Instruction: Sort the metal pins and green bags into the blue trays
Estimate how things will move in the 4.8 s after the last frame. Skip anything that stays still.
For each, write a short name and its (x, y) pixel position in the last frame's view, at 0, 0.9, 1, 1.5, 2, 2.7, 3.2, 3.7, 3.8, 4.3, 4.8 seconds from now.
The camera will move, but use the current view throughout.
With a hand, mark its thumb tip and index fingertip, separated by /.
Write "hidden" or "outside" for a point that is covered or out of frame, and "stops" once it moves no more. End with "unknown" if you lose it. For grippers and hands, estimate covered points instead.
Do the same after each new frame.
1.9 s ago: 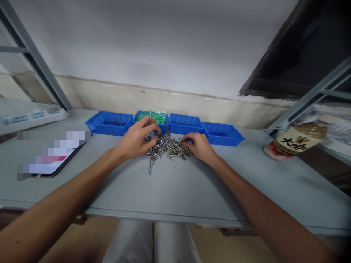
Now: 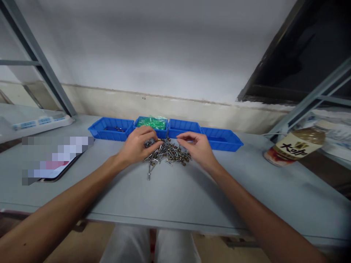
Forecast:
small silver metal pin: (162, 141) (162, 141) (168, 142) (169, 144) (169, 142) (169, 142) (117, 114) hidden hidden hidden hidden
small silver metal pin: hidden hidden hidden hidden hidden hidden hidden hidden hidden (152, 137) (170, 144)
left hand: (161, 142)/(157, 142) (161, 143)/(162, 140) (165, 145)/(166, 143) (167, 146)/(168, 144) (166, 144)/(167, 144) (166, 145)/(167, 146) (122, 116)/(119, 119) (146, 132)/(143, 136) (149, 135)/(147, 139) (152, 138)/(149, 142) (169, 149)/(169, 149)
right hand: (178, 140)/(177, 139) (180, 144)/(178, 143) (176, 143)/(175, 142) (171, 146)/(172, 145) (171, 146)/(172, 141) (174, 144)/(173, 137) (185, 148)/(178, 144) (184, 148)/(176, 146) (184, 148)/(177, 147) (182, 149)/(180, 149) (171, 145)/(172, 143)

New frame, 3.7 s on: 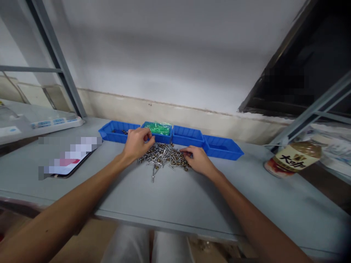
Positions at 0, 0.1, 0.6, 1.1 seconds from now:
small silver metal pin: hidden hidden (158, 142) (174, 150)
left hand: (152, 137)/(149, 140) (155, 140)/(152, 143) (158, 143)/(154, 146) (173, 154)/(174, 154)
right hand: (186, 154)/(179, 152) (186, 154)/(179, 153) (185, 155)/(183, 155) (176, 150)/(176, 149)

